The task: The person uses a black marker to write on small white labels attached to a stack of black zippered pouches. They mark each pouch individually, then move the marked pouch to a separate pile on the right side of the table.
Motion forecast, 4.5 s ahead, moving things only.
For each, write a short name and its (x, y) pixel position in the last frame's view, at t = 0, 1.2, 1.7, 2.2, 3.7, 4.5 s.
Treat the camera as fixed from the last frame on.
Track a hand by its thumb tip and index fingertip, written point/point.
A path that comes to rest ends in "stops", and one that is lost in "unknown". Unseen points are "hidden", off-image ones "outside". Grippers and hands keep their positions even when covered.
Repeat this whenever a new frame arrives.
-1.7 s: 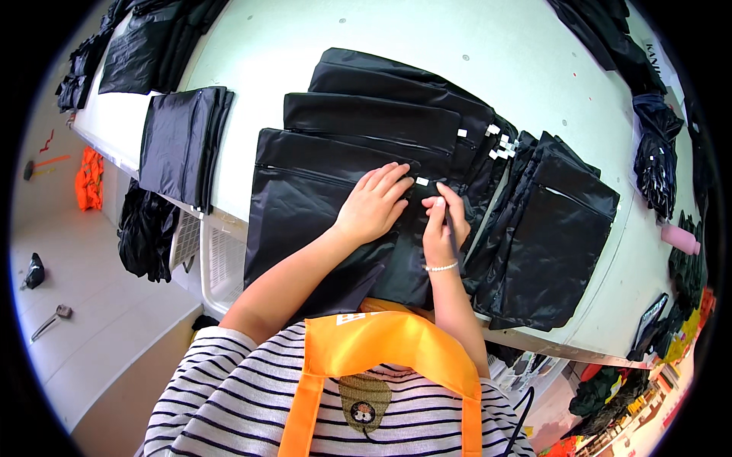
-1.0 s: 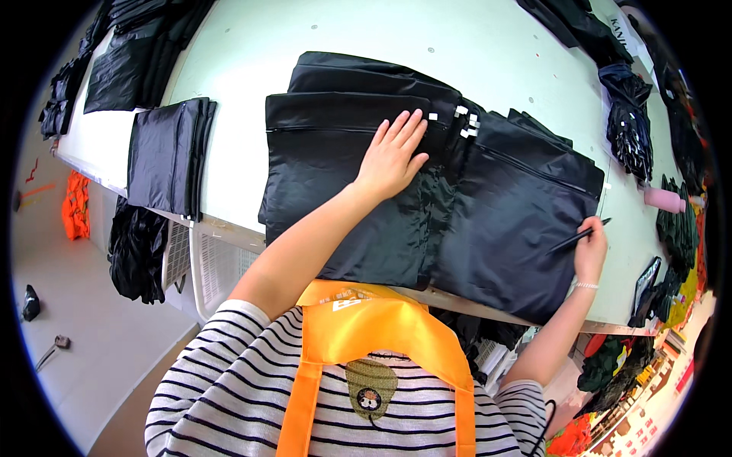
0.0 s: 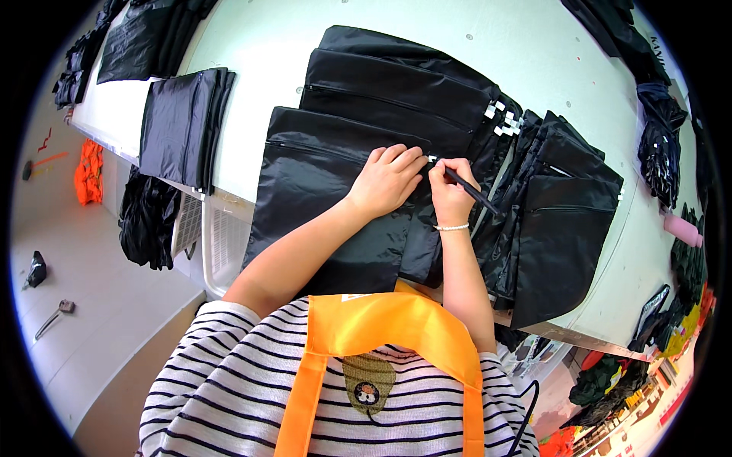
black marker: (468, 187) (423, 220) (599, 232) (471, 180) (553, 232) (445, 184)
black zippered pouch: (337, 197) (378, 206) (552, 230) (562, 234) hidden hidden
black zippered pouch: (391, 117) (391, 117) (360, 173) (336, 201) (494, 193) (561, 216)
black pouch with open zipper: hidden hidden (404, 80) (404, 80) (404, 80) (336, 190)
left hand: (417, 179)/(425, 160) (406, 153)/(414, 130) (439, 169)/(441, 126) (418, 179)/(422, 155) (453, 140)/(461, 103) (415, 169)/(429, 146)
right hand: (437, 161)/(443, 165) (448, 212)/(446, 200) (606, 218)/(611, 214) (440, 155)/(445, 154) (549, 217)/(560, 221) (450, 157)/(461, 148)

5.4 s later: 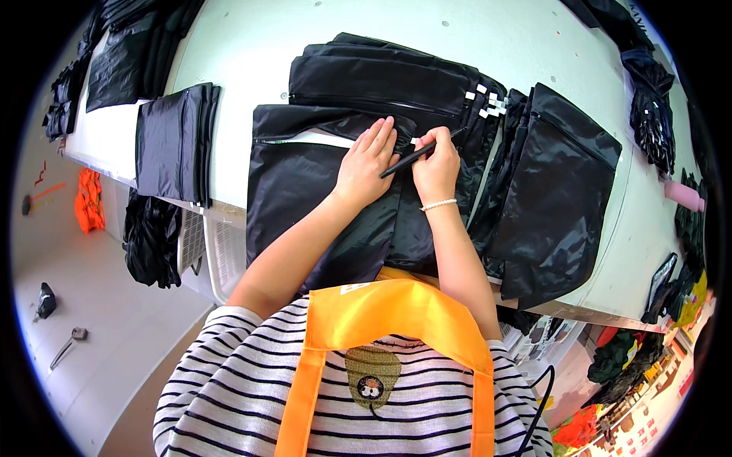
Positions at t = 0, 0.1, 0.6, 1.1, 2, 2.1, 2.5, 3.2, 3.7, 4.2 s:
black marker: (416, 154) (416, 155) (452, 172) (458, 176) (403, 204) (390, 206) (420, 235) (611, 260) (456, 161) (447, 167)
black pouch with open zipper: (326, 194) (326, 194) (326, 190) (325, 191) (328, 191) (329, 191) (365, 194) (553, 208) stops
black zippered pouch: (377, 101) (377, 101) (377, 101) (377, 101) (377, 101) (377, 101) (377, 101) (325, 192) stops
left hand: (391, 158)/(396, 131) (395, 159)/(401, 132) (398, 165)/(416, 144) (400, 165)/(416, 146) (396, 150)/(396, 143) (395, 149)/(396, 141) (409, 113)/(410, 99) (406, 174)/(404, 138) (401, 161)/(409, 144) (402, 160)/(407, 144)
right hand: (417, 140)/(426, 140) (419, 141)/(429, 141) (454, 143)/(452, 130) (429, 148)/(436, 155) (393, 195)/(407, 178) (378, 206)/(390, 189) (441, 226)/(437, 214) (612, 225)/(606, 211) (423, 141)/(428, 145) (420, 144)/(426, 149)

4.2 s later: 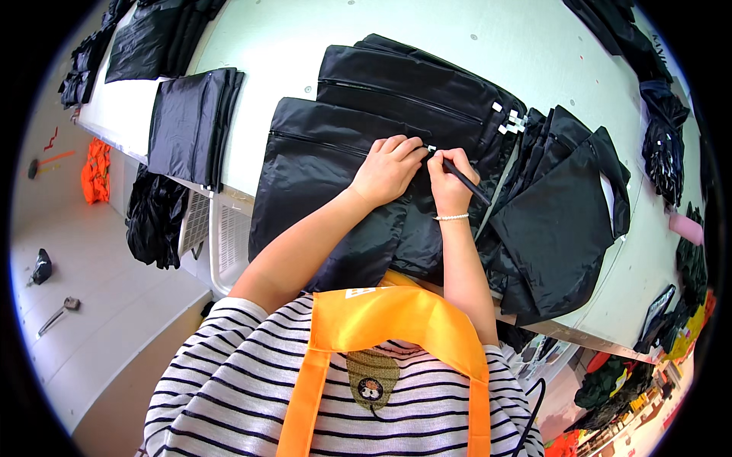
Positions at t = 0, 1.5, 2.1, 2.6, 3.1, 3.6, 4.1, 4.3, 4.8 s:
black marker: (462, 178) (594, 270) (496, 178) (476, 182) (481, 185) (422, 243) (601, 268) (596, 265) (482, 176)
black zippered pouch: (334, 191) (552, 214) (557, 213) (557, 213) (557, 213) (557, 213) hidden hidden hidden
black zippered pouch: (400, 112) (381, 164) (350, 195) (350, 192) (350, 192) (371, 178) (551, 215) stops
black zippered pouch: hidden hidden (411, 115) (411, 115) (411, 115) (411, 115) (373, 177) (352, 201) (548, 227)
left hand: (418, 167)/(425, 151) (454, 166)/(462, 127) (426, 167)/(439, 149) (427, 167)/(439, 151) (428, 167)/(440, 151) (432, 116)/(437, 105) (445, 163)/(456, 130) (422, 179)/(426, 147) (428, 167)/(438, 150)
right hand: (438, 152)/(443, 158) (592, 264)/(602, 264) (466, 157)/(469, 149) (453, 153)/(458, 160) (459, 157)/(461, 163) (431, 223)/(444, 220) (605, 257)/(608, 257) (599, 223)/(591, 205) (453, 150)/(458, 154)

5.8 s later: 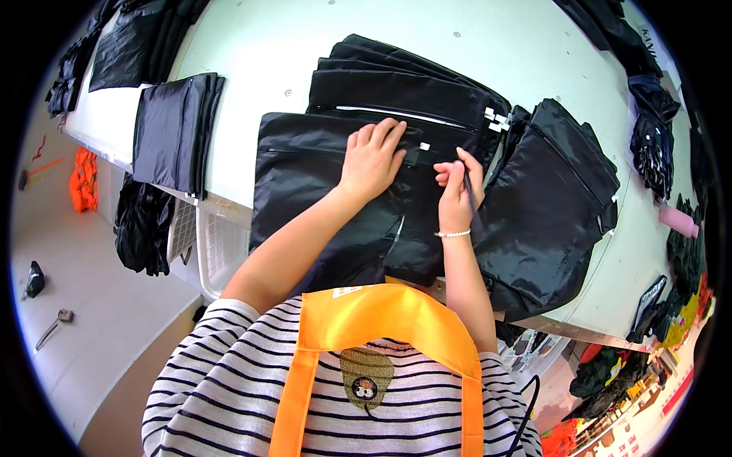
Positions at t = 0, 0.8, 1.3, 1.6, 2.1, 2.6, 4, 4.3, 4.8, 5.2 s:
black marker: (469, 190) (601, 298) (529, 218) (478, 185) (455, 187) (451, 189) (528, 222) (478, 185) (445, 184) (441, 184)
black zippered pouch: (395, 121) (377, 173) (346, 186) (326, 213) (529, 223) stops
black zippered pouch: hidden hidden (383, 121) (383, 121) (383, 121) (383, 121) (326, 179) (322, 192) stops
left hand: (402, 153)/(405, 126) (436, 163)/(441, 120) (400, 171)/(405, 129) (393, 186)/(400, 154) (403, 172)/(413, 154) (401, 172)/(412, 155) (391, 162)/(387, 121) (390, 187)/(391, 156) (394, 172)/(403, 154) (392, 171)/(402, 154)
right hand: (450, 163)/(454, 155) (604, 280)/(605, 276) (513, 181)/(504, 165) (450, 161)/(452, 156) (428, 160)/(434, 166) (428, 161)/(432, 168) (521, 195)/(508, 185) (447, 163)/(451, 158) (418, 157)/(425, 162) (416, 158)/(421, 164)

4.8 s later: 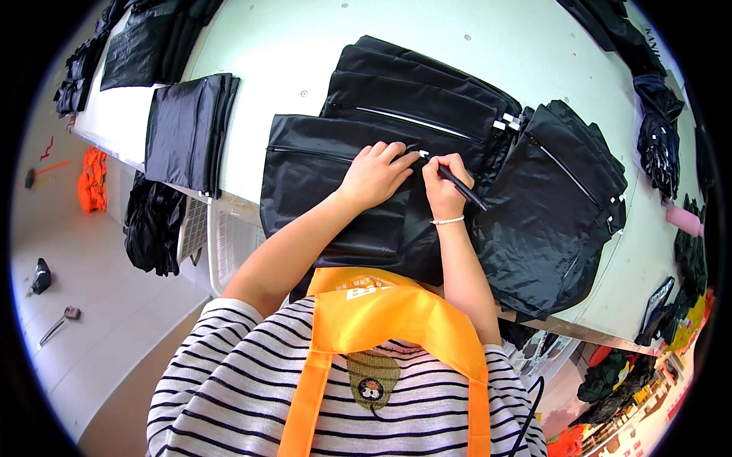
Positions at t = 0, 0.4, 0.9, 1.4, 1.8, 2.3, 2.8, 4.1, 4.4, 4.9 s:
black marker: (459, 184) (455, 184) (443, 196) (565, 268) (576, 265) (487, 176) (473, 179) (589, 279) (577, 253) (488, 184)
black zippered pouch: (336, 192) (336, 192) (335, 192) (507, 195) (542, 227) (542, 227) (542, 227) hidden hidden hidden
black zippered pouch: (406, 131) (406, 131) (406, 131) (406, 131) (368, 181) (348, 198) (348, 198) (538, 223) (549, 239) (549, 239)
black zippered pouch: hidden hidden hidden hidden (417, 115) (417, 115) (417, 115) (389, 157) (355, 176) (334, 184)
left hand: (408, 172)/(417, 155) (406, 172)/(416, 155) (401, 150)/(406, 135) (477, 130)/(482, 88) (430, 176)/(435, 139) (426, 176)/(431, 153) (425, 175)/(431, 155) (462, 155)/(471, 119) (423, 167)/(425, 131) (423, 173)/(434, 154)
right hand: (432, 157)/(438, 162) (430, 158)/(435, 164) (442, 167)/(446, 156) (563, 252)/(571, 256) (584, 243)/(587, 231) (456, 156)/(461, 157) (448, 154)/(453, 164) (590, 271)/(597, 266) (572, 217)/(569, 200) (457, 159)/(462, 161)

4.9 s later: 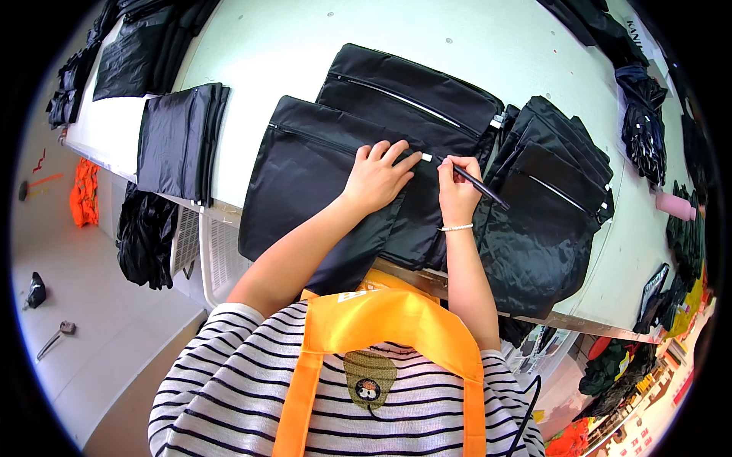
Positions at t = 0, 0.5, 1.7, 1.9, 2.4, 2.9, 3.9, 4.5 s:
black marker: (474, 182) (457, 187) (561, 269) (585, 277) (502, 191) (458, 179) (419, 204) (584, 272)
black zippered pouch: (324, 189) (327, 189) (490, 198) (529, 222) (532, 231) (532, 231) (532, 231) hidden
black zippered pouch: (409, 126) (409, 126) (409, 126) (381, 157) (330, 201) (331, 201) (332, 198) (532, 217)
left hand: (409, 174)/(419, 155) (409, 171)/(421, 156) (467, 117)/(473, 80) (445, 153)/(451, 116) (394, 174)/(396, 151) (397, 171)/(416, 153) (402, 140)/(400, 127) (452, 157)/(461, 121)
right hand: (442, 159)/(447, 160) (434, 158)/(438, 162) (556, 239)/(563, 246) (589, 263)/(594, 266) (483, 166)/(477, 162) (431, 156)/(436, 160) (419, 180)/(433, 171) (586, 260)/(590, 264)

